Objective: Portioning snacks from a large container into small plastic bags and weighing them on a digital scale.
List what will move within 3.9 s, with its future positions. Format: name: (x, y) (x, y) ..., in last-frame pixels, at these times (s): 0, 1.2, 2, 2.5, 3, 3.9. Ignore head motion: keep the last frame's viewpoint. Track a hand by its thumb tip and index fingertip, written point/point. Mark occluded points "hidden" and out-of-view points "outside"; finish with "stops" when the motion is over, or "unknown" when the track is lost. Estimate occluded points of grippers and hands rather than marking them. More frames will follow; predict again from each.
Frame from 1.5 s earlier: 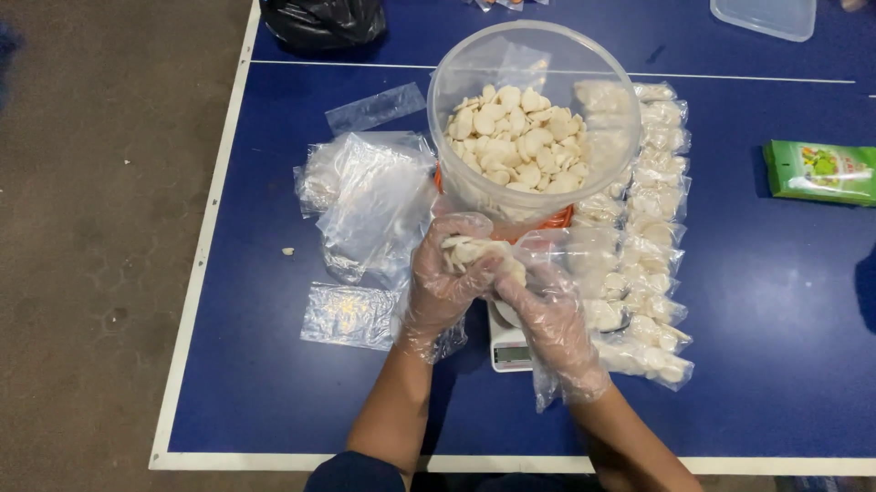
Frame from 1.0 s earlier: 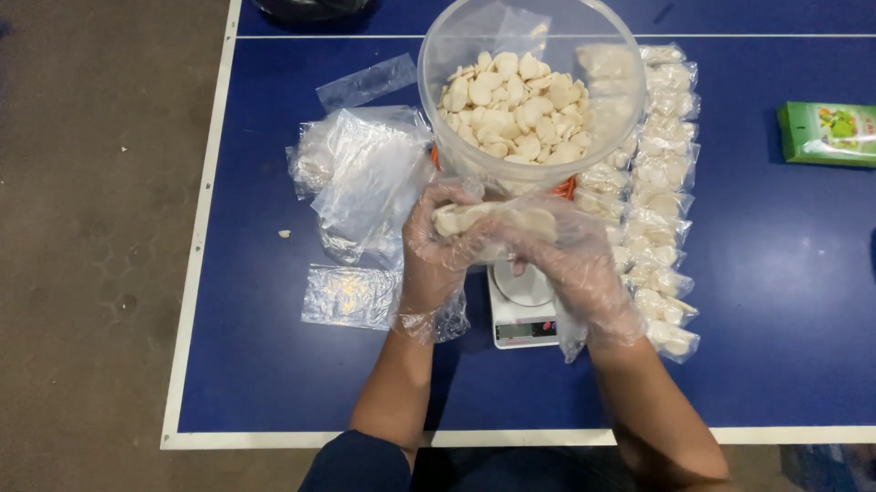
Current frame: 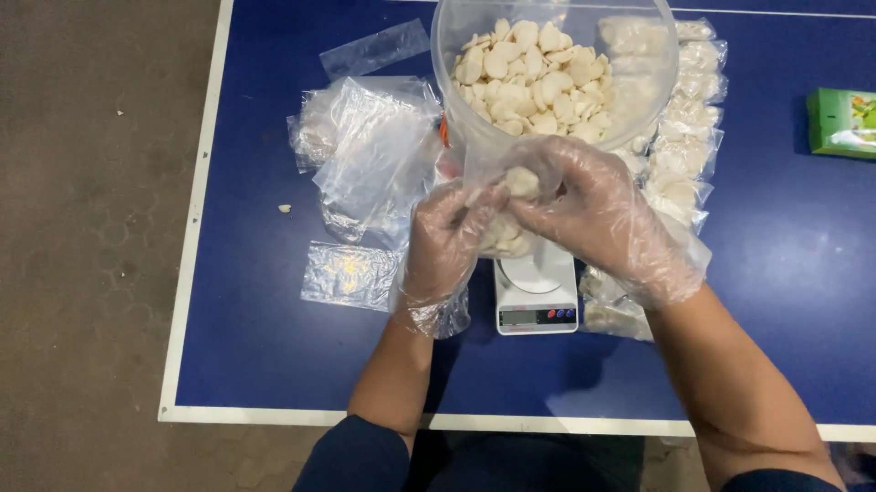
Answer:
small clear bag of crackers: (504, 208) (528, 193) (528, 262) (548, 239) (562, 248) (565, 257)
left hand: (514, 190)/(514, 197) (513, 204)/(514, 166) (509, 202)/(518, 170) (549, 227)/(563, 214) (564, 289)/(573, 216) (570, 241)/(549, 238)
right hand: (504, 200)/(511, 156) (544, 169)/(553, 163) (526, 248)/(524, 229) (541, 294)/(551, 208) (565, 269)/(566, 231) (463, 383)/(459, 382)

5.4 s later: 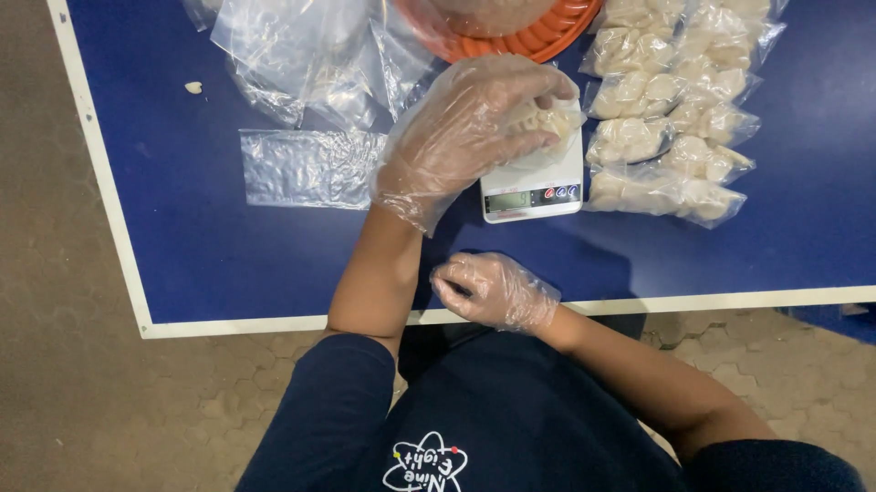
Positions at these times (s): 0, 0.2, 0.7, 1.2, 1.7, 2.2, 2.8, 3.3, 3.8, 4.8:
small clear bag of crackers: (545, 123) (547, 122) (544, 123) (548, 125) (518, 55) (457, 38) (558, 170) (586, 233) (620, 230) (620, 188)
left hand: (562, 140)/(570, 99) (566, 140)/(573, 102) (561, 134)/(557, 103) (523, 141)/(551, 99) (549, 128)/(534, 1) (495, 108)/(471, 9) (553, 207)/(557, 135) (590, 248)/(552, 199) (629, 274)/(616, 199) (593, 216)/(604, 175)
right hand: (438, 280)/(435, 279) (437, 279)/(435, 280) (438, 279)/(433, 279) (438, 279)/(436, 278) (547, 180)/(564, 145) (657, 10)/outside (756, 214)/(836, 89) (718, 192)/(864, 72) (693, 179)/(847, 54) (712, 173)/(757, 64)

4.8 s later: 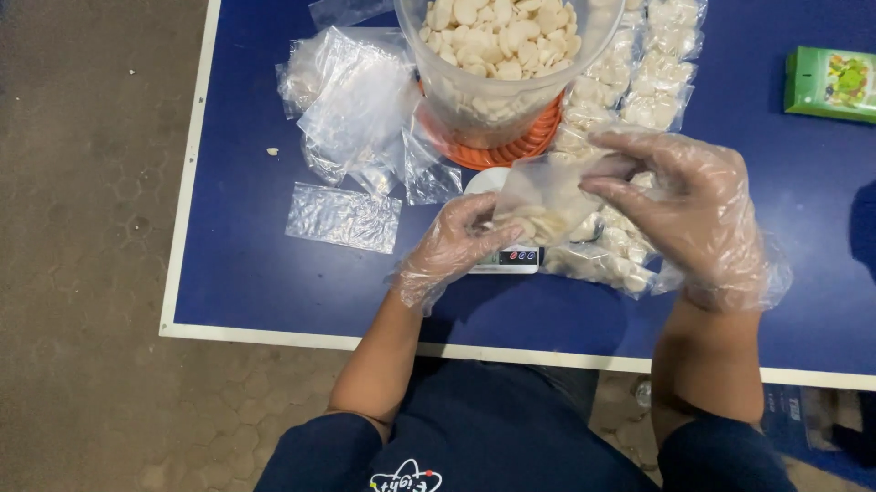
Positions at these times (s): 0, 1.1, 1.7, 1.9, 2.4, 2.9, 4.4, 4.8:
small clear bag of crackers: (537, 210) (503, 206) (503, 217) (510, 221) (513, 196) (534, 194) (541, 212) (541, 222)
left hand: (525, 232)/(534, 211) (496, 193)/(511, 181) (506, 212)/(503, 191) (504, 211)/(503, 186) (493, 183)/(518, 168) (524, 183)/(537, 173) (507, 211)/(516, 205) (545, 240)/(557, 193)
right hand: (575, 196)/(586, 145) (509, 201)/(520, 217) (497, 214)/(520, 227) (514, 208)/(524, 223) (532, 193)/(539, 195) (542, 185)/(550, 180) (559, 209)/(555, 195) (552, 205)/(547, 191)

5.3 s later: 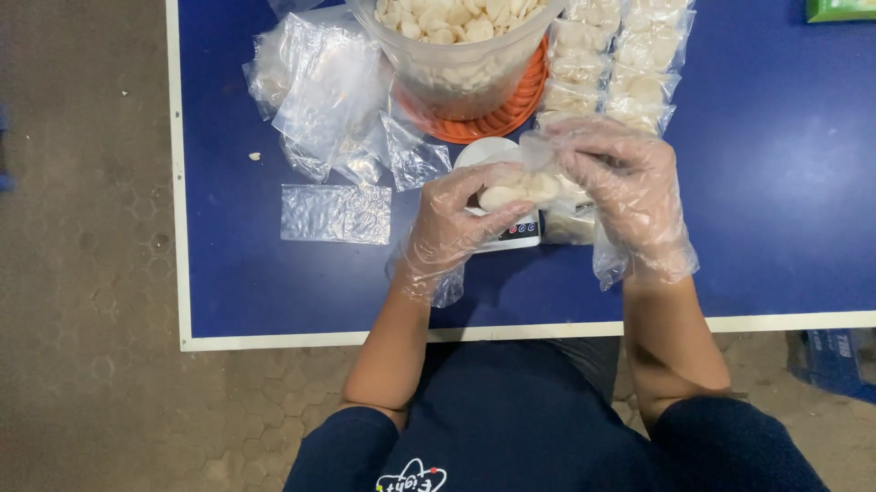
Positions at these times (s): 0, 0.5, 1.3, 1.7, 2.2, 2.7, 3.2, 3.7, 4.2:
small clear bag of crackers: (527, 189) (511, 182) (502, 172) (506, 188) (528, 259) (558, 275) (555, 281) (502, 260) (428, 233)
left hand: (534, 207)/(518, 168) (518, 199)/(496, 171) (508, 182)/(498, 162) (494, 175)/(496, 160) (525, 249)/(522, 232) (559, 282)/(560, 259) (559, 301)/(558, 264) (509, 273)/(509, 239) (430, 242)/(419, 222)
right hand: (554, 160)/(560, 148) (503, 205)/(510, 160) (500, 184)/(511, 161) (524, 182)/(509, 164) (515, 269)/(520, 245) (564, 280)/(571, 262) (553, 288)/(566, 267) (520, 268)/(505, 242) outside

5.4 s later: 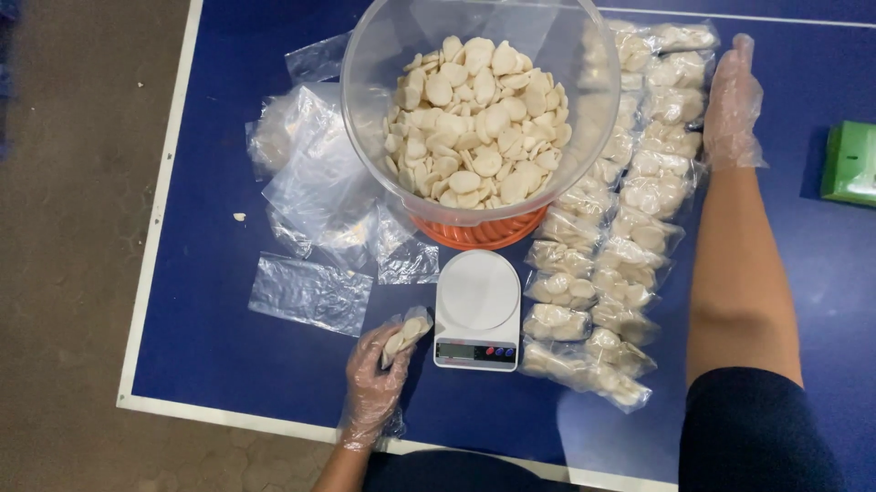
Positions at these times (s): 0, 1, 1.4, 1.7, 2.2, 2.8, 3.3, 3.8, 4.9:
small clear bag of crackers: (405, 336) (402, 351) (393, 372) (395, 415) (723, 147) (685, 42) (677, 66) stops
empty clear plastic bag: (309, 294) (309, 294) (309, 294) (309, 294) (309, 294) (309, 294) (309, 294) (306, 293) (315, 255)
left hand: (406, 347)/(399, 328) (402, 348)/(399, 331) (401, 363)/(394, 345) (403, 392)/(401, 358) (380, 357)/(392, 341) (386, 357)/(395, 344) (364, 354)/(371, 342) (325, 298)/(320, 289) (269, 311)/(286, 308)
right hand: (732, 57)/(745, 36) (767, 164)/(750, 147) (451, 392)/(447, 340) (405, 412)/(397, 383) (717, 125)/(723, 124) (696, 40)/(703, 58) (733, 118)/(736, 117) (720, 231)/(707, 233) (726, 277)/(711, 275)

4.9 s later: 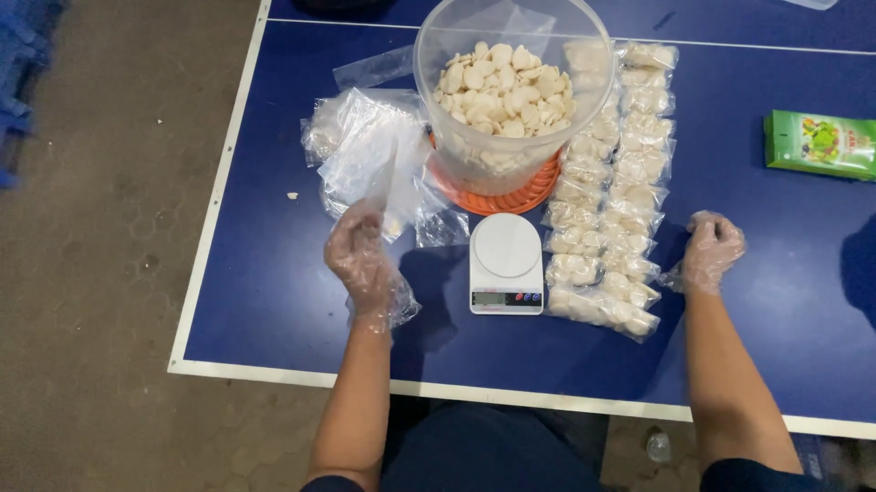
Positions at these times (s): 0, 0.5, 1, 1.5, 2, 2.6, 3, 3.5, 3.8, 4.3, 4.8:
empty clear plastic bag: (382, 191) (458, 207) (480, 224) (482, 249) (486, 245) (496, 268) (500, 313) (480, 326) (488, 341) (465, 350) (469, 272)
left hand: (355, 223)/(367, 222) (435, 230)/(420, 218) (473, 249)/(467, 234) (452, 236)/(487, 233) (493, 235)/(471, 245) (512, 261)/(476, 273) (493, 310)/(515, 276) (493, 277)/(495, 294) (494, 279)/(487, 307) (485, 313)/(497, 313) (432, 289)/(427, 253)
right hand: (704, 221)/(691, 223) (731, 190)/(710, 194) (516, 239)/(522, 222) (509, 265)/(529, 270) (529, 271)/(557, 219) (504, 270)/(513, 245) (517, 281)/(520, 276) (521, 286)/(517, 296) (543, 304)/(536, 333) (511, 338)/(481, 336) (517, 291)/(509, 275)

